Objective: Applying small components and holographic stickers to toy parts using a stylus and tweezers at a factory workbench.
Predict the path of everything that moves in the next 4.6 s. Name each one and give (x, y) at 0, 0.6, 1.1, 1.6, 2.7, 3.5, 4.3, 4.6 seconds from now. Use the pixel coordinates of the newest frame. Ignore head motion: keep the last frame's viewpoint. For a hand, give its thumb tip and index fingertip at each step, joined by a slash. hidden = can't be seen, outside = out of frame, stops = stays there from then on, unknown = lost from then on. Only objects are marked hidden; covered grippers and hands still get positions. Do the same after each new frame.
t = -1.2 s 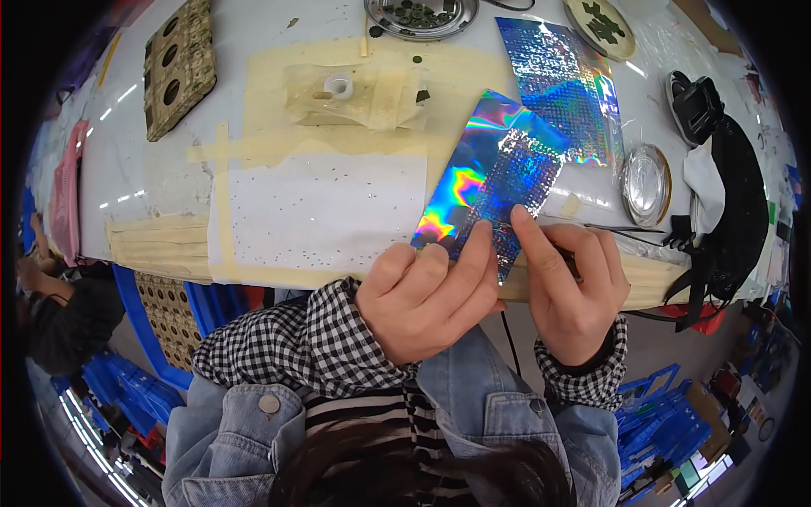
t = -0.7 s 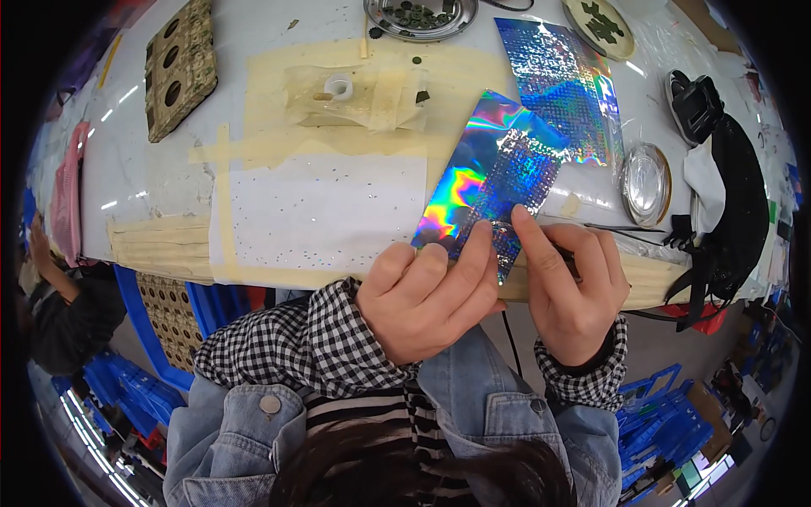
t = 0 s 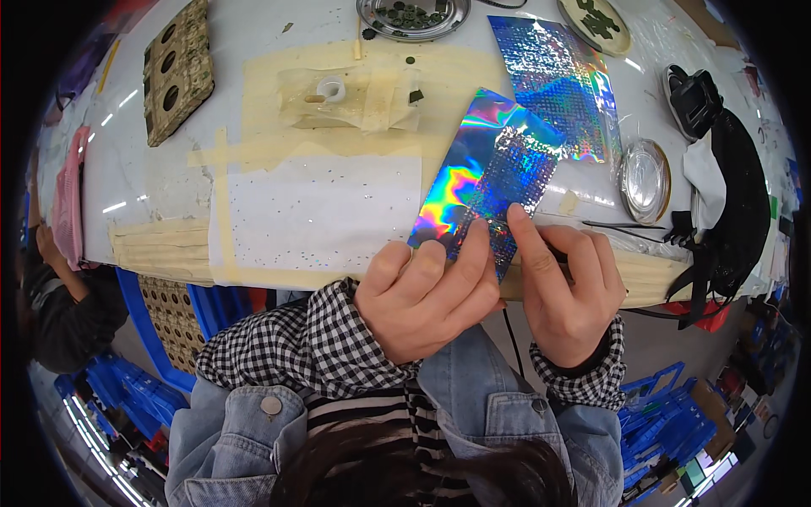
holographic sticker sheet with a smooth rainbow strip: (485, 181) (484, 181) (484, 182) (483, 184) (488, 187) (488, 187) (484, 236) (431, 275)
black tweezers: (626, 228) (626, 228) (626, 228) (626, 228) (628, 218) hidden (523, 404) (477, 414)
left hand: (496, 296)/(474, 258) (492, 292)/(472, 260) (485, 281)/(474, 261) (474, 270)/(471, 269) (452, 267)/(444, 253) (456, 332)/(438, 331) (430, 284)/(484, 285) (411, 342)/(449, 308)
right hand: (539, 267)/(524, 207) (534, 270)/(526, 208) (534, 275)/(527, 212) (533, 276)/(526, 211) (622, 253)/(620, 226) (542, 296)/(567, 279) (551, 343)/(541, 316) (490, 502)/(518, 429)

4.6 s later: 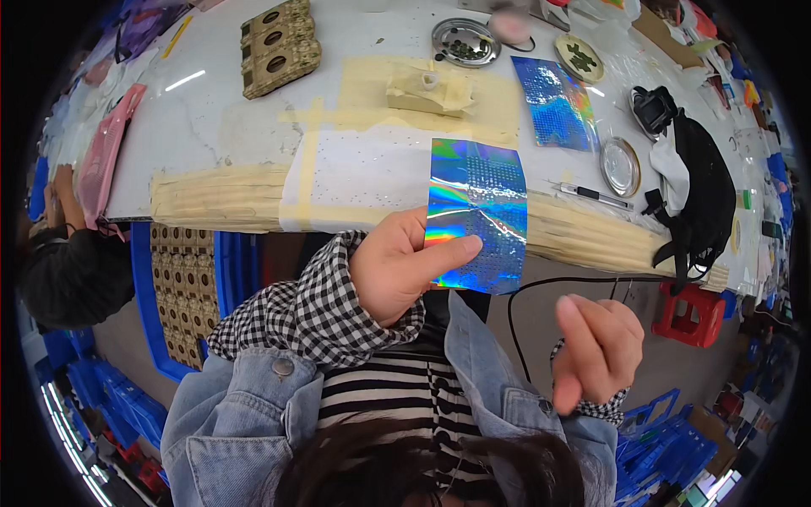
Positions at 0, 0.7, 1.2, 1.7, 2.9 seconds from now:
holographic sticker sheet with a smooth rainbow strip: (478, 215) (350, 179) (322, 162) hidden (325, 160)
black tweezers: (527, 303) (427, 277) (332, 266) (342, 251) (338, 253)
left hand: (474, 244)/(496, 229) (336, 222)/(348, 187) (306, 213)/(313, 175) unknown
right hand: (554, 393)/(565, 301) (401, 280)/(412, 227) (340, 263)/(317, 229) (348, 253)/(328, 220) (346, 256)/(328, 222)

